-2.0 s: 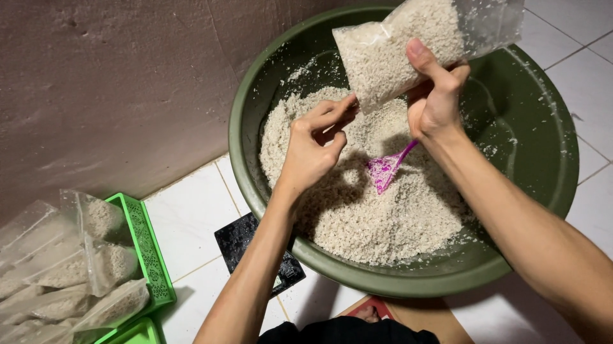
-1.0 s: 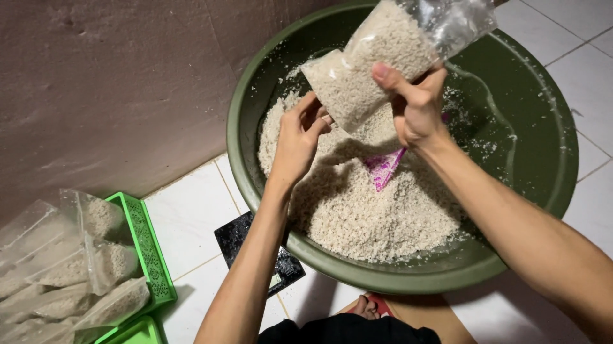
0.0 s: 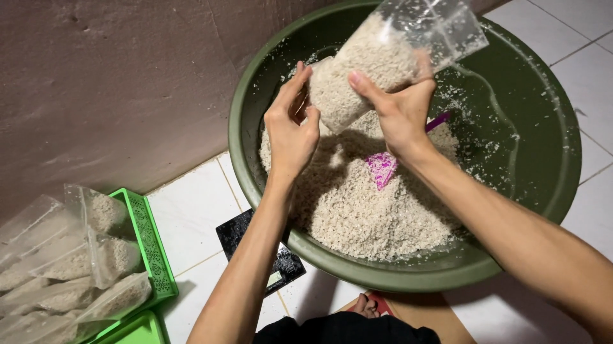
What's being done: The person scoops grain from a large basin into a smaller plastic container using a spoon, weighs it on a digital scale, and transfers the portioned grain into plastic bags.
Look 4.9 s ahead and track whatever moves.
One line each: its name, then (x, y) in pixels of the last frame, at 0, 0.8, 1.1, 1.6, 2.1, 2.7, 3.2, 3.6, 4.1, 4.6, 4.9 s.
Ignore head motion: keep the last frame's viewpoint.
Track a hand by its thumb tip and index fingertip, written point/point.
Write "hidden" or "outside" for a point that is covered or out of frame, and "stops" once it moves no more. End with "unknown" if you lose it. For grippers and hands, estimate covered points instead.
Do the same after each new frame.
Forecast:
clear plastic bag of grain: (383, 57) (432, 40) (400, 43) (304, 55) (324, 61) (347, 88) (323, 79) (322, 85) (327, 91) (329, 93) (332, 98)
left hand: (312, 109)/(308, 66) (351, 134)/(355, 135) (372, 124)/(323, 68) (335, 117)/(277, 60) (349, 126)/(302, 68) (369, 139)/(328, 80) (359, 118)/(309, 75) (357, 123)/(307, 85) (358, 130)/(311, 98) (358, 134)/(313, 98) (354, 141)/(315, 103)
right hand: (352, 79)/(402, 53) (398, 45)/(465, 36) (356, 78)/(388, 58) (348, 89)/(330, 94) (351, 127)/(348, 55) (381, 93)/(426, 3) (346, 121)/(351, 68) (359, 110)/(380, 64) (384, 108)/(369, 60) (389, 103)/(370, 58) (385, 105)/(356, 52)

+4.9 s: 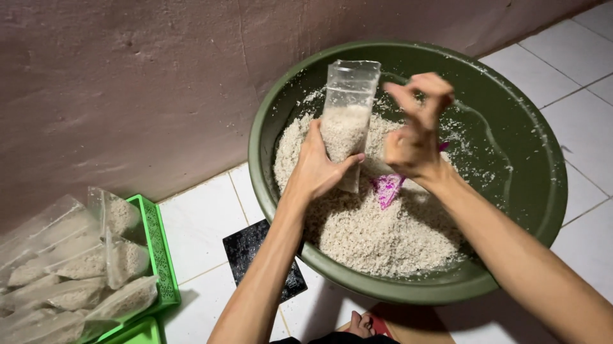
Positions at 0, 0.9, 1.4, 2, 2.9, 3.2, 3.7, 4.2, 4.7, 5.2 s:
clear plastic bag of grain: (347, 122) (345, 110) (200, 196) (248, 266) stops
left hand: (365, 160)/(331, 126) (359, 155)/(324, 109) (253, 242)/(186, 204) (257, 304)/(237, 264) (256, 290)/(245, 264) (258, 291)/(241, 262) (239, 301)/(231, 269) (238, 298)/(232, 269) (240, 296)/(233, 269) (241, 291)/(238, 271)
right hand: (392, 131)/(370, 85) (407, 130)/(398, 87) (261, 281)/(258, 202) (259, 286)/(250, 264) (265, 292)/(258, 254) (264, 294)/(258, 252) (297, 282)/(278, 248) (301, 283)/(278, 254) (298, 282)/(284, 272) (381, 177)/(378, 160)

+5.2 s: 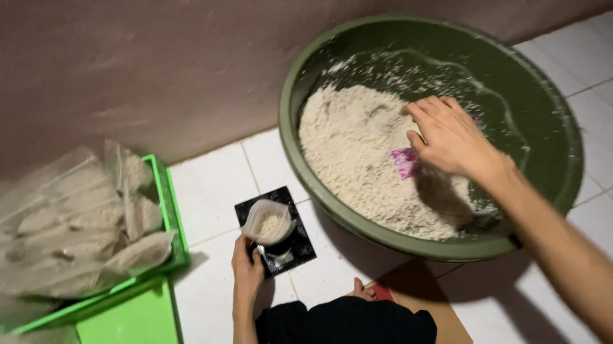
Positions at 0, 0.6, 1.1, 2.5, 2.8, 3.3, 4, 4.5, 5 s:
magenta plastic scoop: (410, 161) (448, 147) (446, 155) (275, 183) (269, 190) (267, 203) (273, 209) (272, 209) (302, 174)
left hand: (253, 250)/(250, 232) (255, 251)/(251, 230) (254, 251)/(249, 231) (258, 247)/(247, 233) stops
right hand: (408, 138)/(406, 123) (469, 141)/(475, 157) (475, 145)/(493, 159) (297, 159)/(302, 153) (281, 169)/(291, 160) (281, 184)/(277, 178) (301, 202)/(299, 195) (308, 204)/(297, 194) (339, 162)/(346, 159)

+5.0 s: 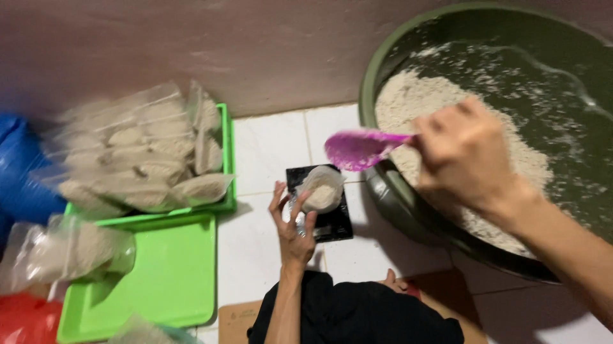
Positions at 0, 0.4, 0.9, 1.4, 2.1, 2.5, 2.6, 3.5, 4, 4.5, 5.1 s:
magenta plastic scoop: (375, 146) (474, 148) (485, 155) (490, 156) (347, 159) (340, 162) (342, 162) (339, 163) (336, 164) (339, 165) (342, 167)
left hand: (313, 211)/(306, 193) (305, 209)/(294, 190) (302, 207)/(294, 190) (301, 208)/(294, 189) (300, 211)/(293, 193) (316, 205)/(312, 180) (317, 203)/(312, 176) (323, 209)/(322, 183) (328, 206)/(325, 179) (309, 209)/(306, 186) (324, 205)/(334, 154)
right hand: (420, 140)/(428, 139) (508, 129)/(524, 142) (523, 149)/(542, 162) (531, 151)/(545, 167) (381, 147)/(391, 138) (373, 152)/(373, 141) (373, 151)/(374, 142) (374, 154)/(372, 146) (366, 154)/(371, 147) (371, 152)/(372, 146) (372, 158)/(368, 149)

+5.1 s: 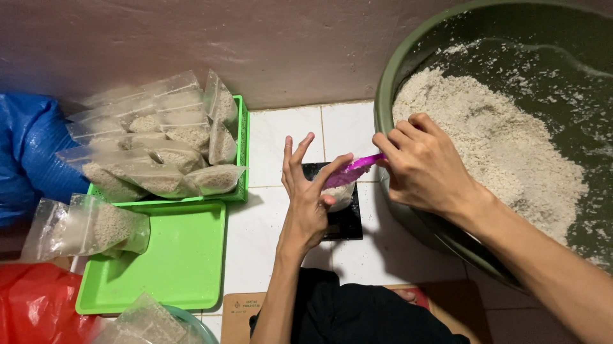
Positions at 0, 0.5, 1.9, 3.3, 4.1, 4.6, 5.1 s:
magenta plastic scoop: (357, 168) (356, 169) (361, 158) (364, 155) (369, 150) (508, 106) (494, 165)
left hand: (333, 208)/(350, 154) (326, 207)/(343, 160) (305, 191)/(337, 167) (307, 193)/(333, 177) (307, 194)/(336, 176) (417, 153)/(413, 156) (420, 137)/(462, 119)
right hand: (389, 161)/(386, 151) (392, 163)/(383, 147) (405, 154)/(399, 144) (400, 146)/(402, 137) (400, 141)/(411, 130) (555, 104)/(557, 97) (518, 158)/(517, 161)

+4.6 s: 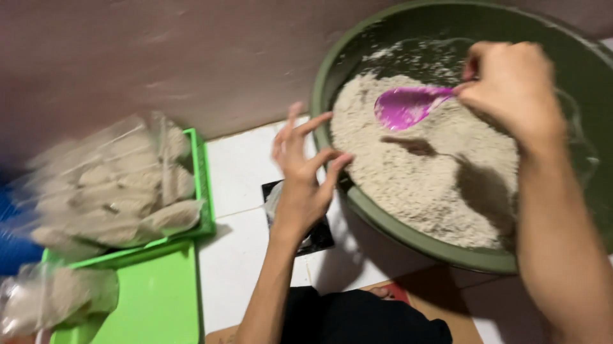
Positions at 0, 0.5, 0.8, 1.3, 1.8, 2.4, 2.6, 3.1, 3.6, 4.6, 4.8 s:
clear plastic bag of grain: (275, 203) (275, 203) (275, 203) (275, 203) (275, 203) (275, 203) (275, 203) (275, 203) (287, 206) (290, 210) (292, 211)
magenta plastic scoop: (421, 101) (428, 155) (434, 149) stops
left hand: (347, 159)/(345, 162) (359, 140)/(391, 118) (396, 91)/(399, 70) (424, 59)/(415, 39) (425, 41)/(396, 42) (413, 40)/(396, 14) (439, 54)/(418, 21) (266, 197)/(271, 158) (280, 221)/(275, 194) (273, 212)/(277, 203) (280, 213)/(286, 199)
right hand: (465, 92)/(465, 85) (452, 143)/(451, 146) (422, 95)/(407, 66) (529, 27)/outside (514, 49)/(471, 10) (483, 21)/outside (497, 27)/outside (278, 213)/(263, 174) (297, 205)/(296, 191) (299, 200)/(301, 200) (299, 204)/(297, 206)

